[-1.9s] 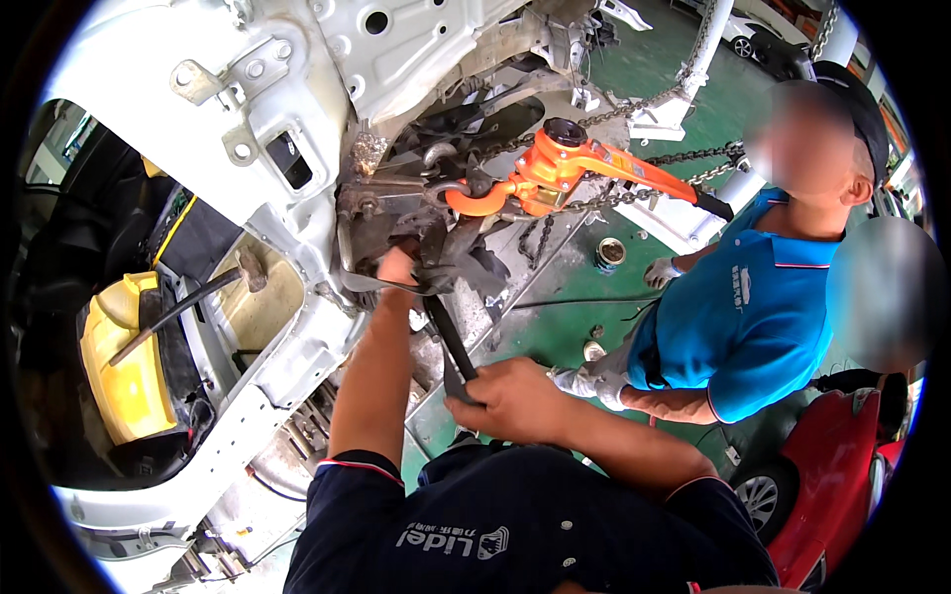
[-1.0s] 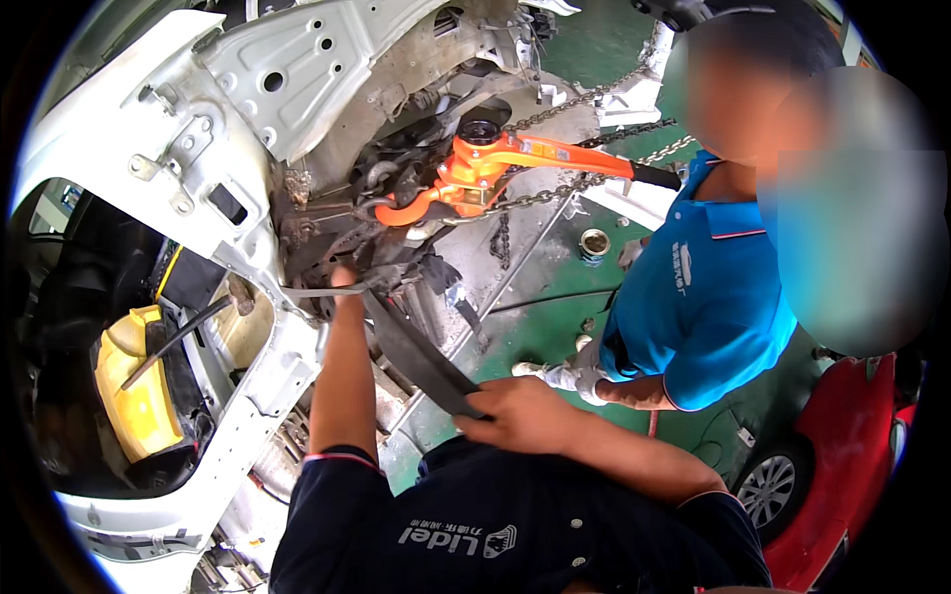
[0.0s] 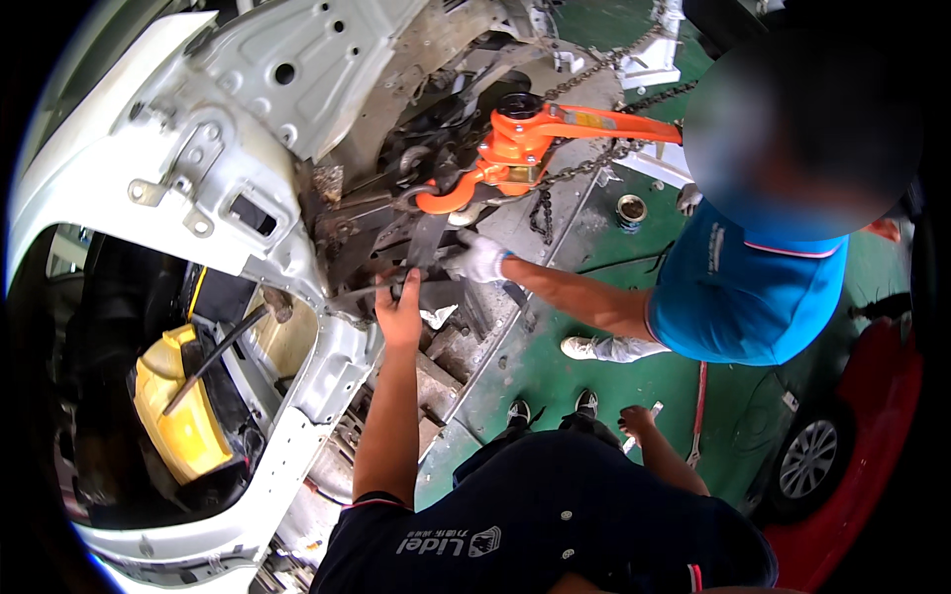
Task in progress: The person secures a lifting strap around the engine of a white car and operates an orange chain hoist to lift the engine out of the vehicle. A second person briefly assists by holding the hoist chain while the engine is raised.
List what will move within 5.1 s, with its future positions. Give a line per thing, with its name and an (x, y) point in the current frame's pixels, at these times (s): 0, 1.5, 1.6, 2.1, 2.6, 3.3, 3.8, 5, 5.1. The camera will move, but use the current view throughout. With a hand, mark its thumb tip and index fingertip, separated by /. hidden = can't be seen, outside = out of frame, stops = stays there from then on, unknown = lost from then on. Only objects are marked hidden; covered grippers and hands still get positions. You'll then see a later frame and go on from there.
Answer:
dark gray webbing strap: (431, 294) (420, 286) (433, 291) (455, 293) (426, 254) (434, 283) (441, 280) (415, 295) (415, 295)
left hand: (412, 273)/(406, 270) (441, 294)/(424, 276) (452, 302)/(441, 284) (420, 311)/(432, 280) (367, 220)/(370, 200) (352, 242)/(363, 210) (371, 292)/(422, 276) (289, 348)/(287, 347) (303, 343)/(299, 346)
right hand: (620, 413)/(616, 416) (606, 451)/(605, 451) (596, 453)/(595, 455) (540, 321)/(540, 317) (465, 248)/(449, 235) (387, 179)/(391, 181) (501, 249)/(505, 236) (532, 248)/(544, 210) (553, 210)/(558, 173)

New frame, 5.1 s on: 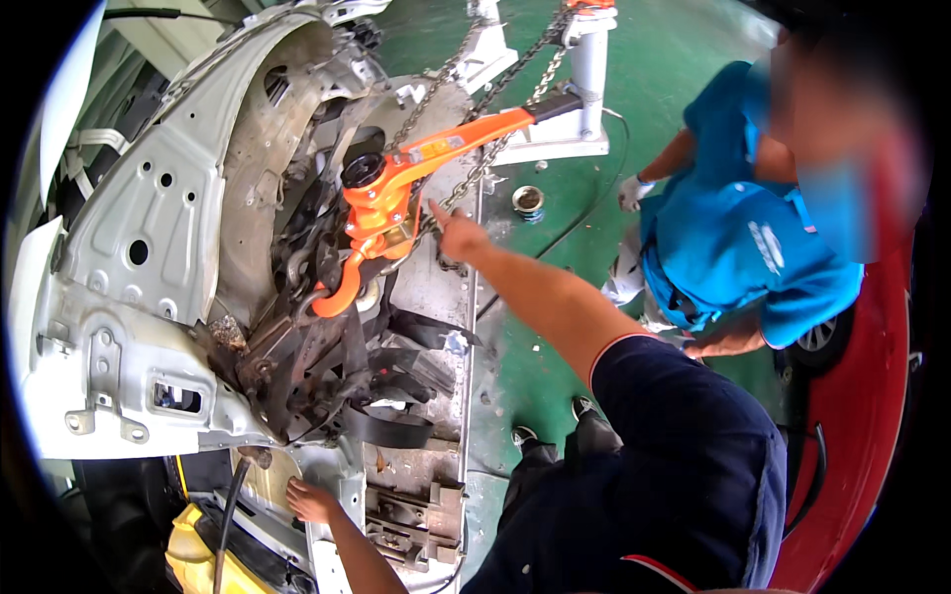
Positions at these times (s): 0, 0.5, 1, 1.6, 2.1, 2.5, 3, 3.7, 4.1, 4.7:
right hand: (450, 246)/(438, 209) (423, 328)/(400, 294) (547, 144)/(551, 125) (406, 313)/(394, 268) (539, 211)/(544, 195) (574, 431)/(572, 427) (620, 376)/(624, 382) (584, 260)/(586, 246) (552, 130)/(542, 100) (444, 401)/(460, 380)

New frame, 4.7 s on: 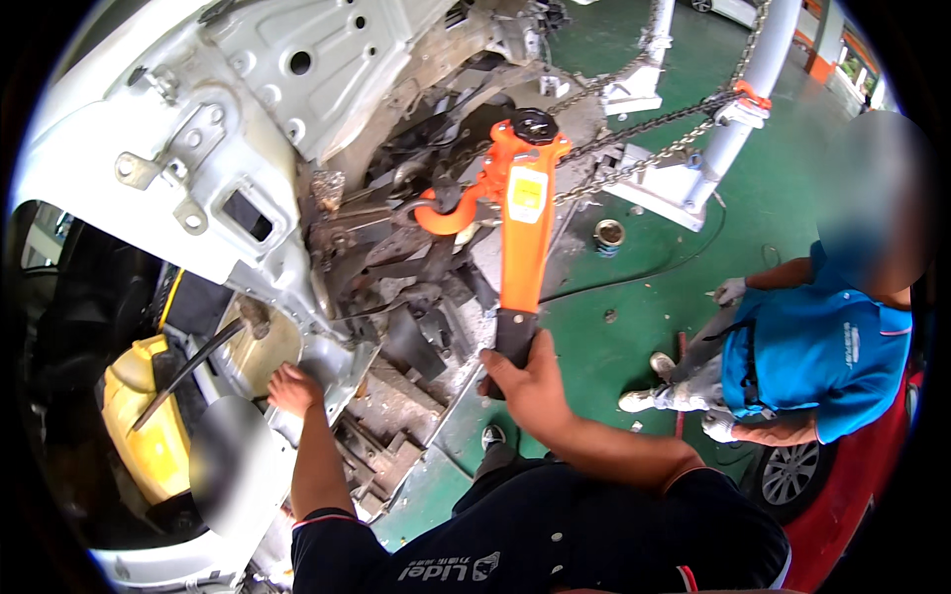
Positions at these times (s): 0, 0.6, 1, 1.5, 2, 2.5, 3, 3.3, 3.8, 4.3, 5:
orange lever chain hoist: (523, 175) (523, 158) (510, 181) (528, 153) (520, 174) (522, 153) (516, 180) (525, 180) (514, 160) (538, 169) (517, 181)
left hand: (288, 365)/(286, 368) (289, 364)/(288, 367) (286, 366)/(283, 367) (289, 363)/(287, 365) (289, 364)/(287, 366) (284, 363)/(278, 366) (280, 363)/(278, 369) (284, 366)/(280, 368) (277, 359)/(267, 362) (283, 362)/(279, 365) (281, 365)/(277, 368)
right hand: (498, 356)/(518, 345) (701, 188)/(708, 180) (452, 381)/(473, 371) (697, 196)/(699, 183) (467, 355)/(490, 357) (691, 221)/(693, 209) (496, 367)/(517, 364) (514, 367)/(527, 352) (657, 287)/(667, 269) (645, 317)/(667, 312) (541, 361)/(548, 361)

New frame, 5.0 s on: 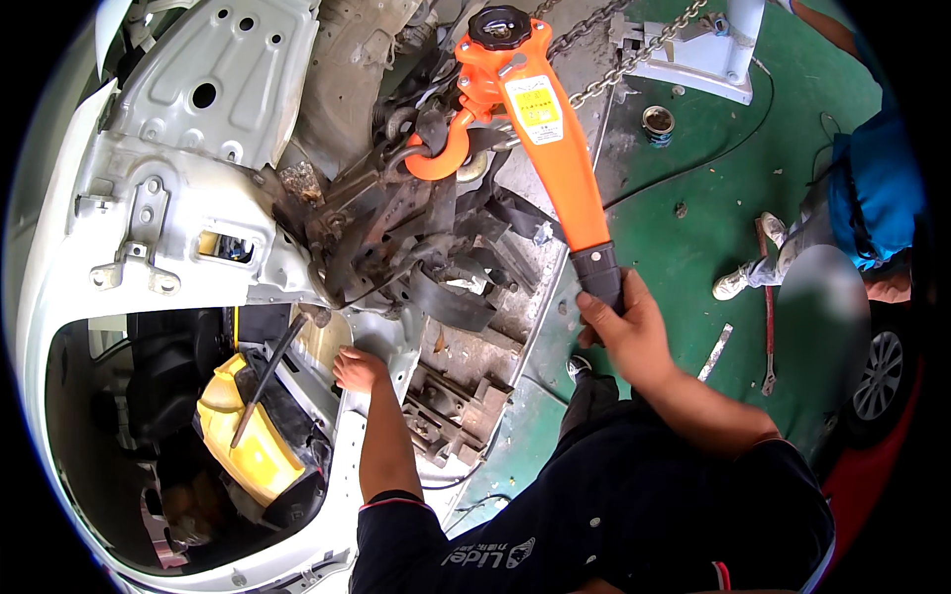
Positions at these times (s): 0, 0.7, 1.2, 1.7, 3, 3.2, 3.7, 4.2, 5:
orange lever chain hoist: (517, 92) (527, 73) (536, 62) (504, 96) (521, 84) (509, 87) (509, 62) (521, 72) (524, 62)
right hand: (581, 296)/(593, 292) (718, 216)/(710, 176) (714, 190)/(734, 171) (560, 286)/(582, 281) (610, 308)/(648, 290) (574, 320)/(610, 303) (739, 95)/(738, 63) (649, 260)/(661, 255) (724, 95)/(733, 70)

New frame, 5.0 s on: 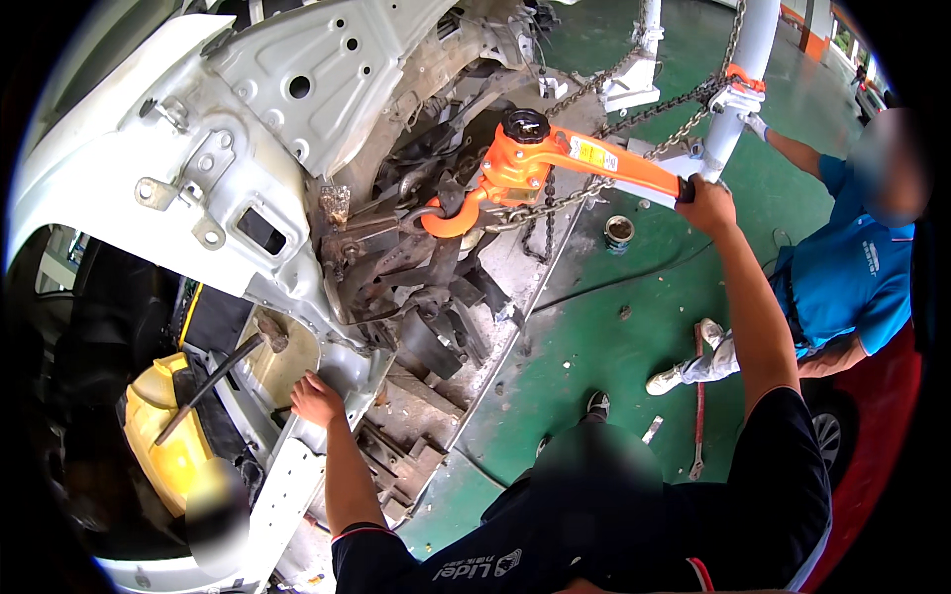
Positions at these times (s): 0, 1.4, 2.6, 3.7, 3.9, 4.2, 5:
orange lever chain hoist: (529, 159) (529, 161) (535, 165) (524, 164) (533, 166) (520, 181) (535, 168)
left hand: (310, 374)/(309, 377) (287, 298)/(311, 257) (313, 421)/(307, 417) (337, 376)/(307, 370) stops
right hand: (685, 212)/(697, 192) (689, 230)/(695, 213) (667, 272)/(658, 271) (692, 217)/(693, 210) (677, 276)/(670, 262) (507, 355)/(513, 351) (661, 302)/(658, 290)

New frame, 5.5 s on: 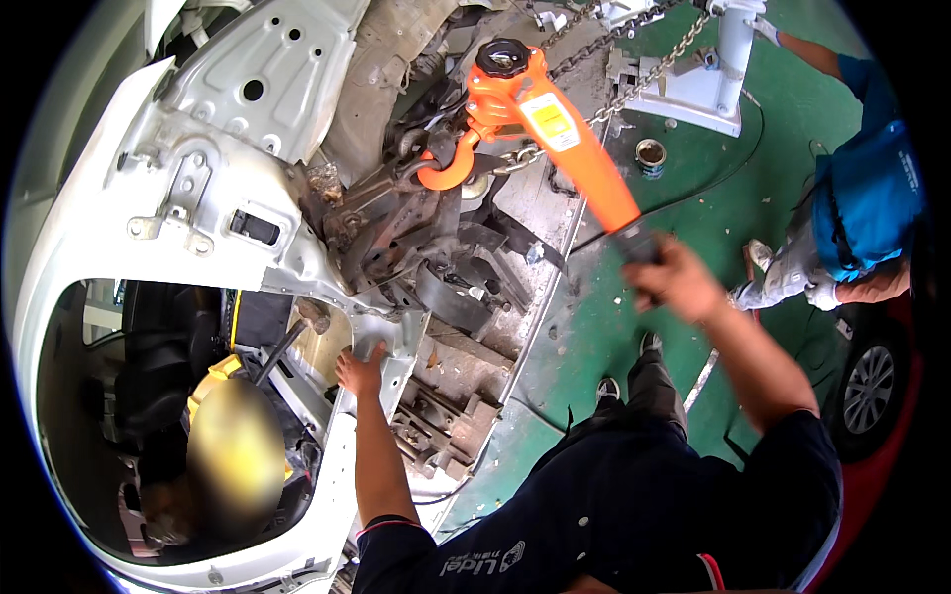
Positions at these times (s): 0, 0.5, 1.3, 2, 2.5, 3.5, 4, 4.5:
orange lever chain hoist: (517, 104) (519, 93) (528, 89) (489, 114) (510, 88) stops
right hand: (628, 267)/(633, 257) (697, 111)/(701, 89) (699, 186)/(699, 161) (490, 306)/(513, 296) (705, 140)/(707, 118) (679, 159)/(691, 155) (685, 159)/(700, 159) (692, 179)/(681, 185)

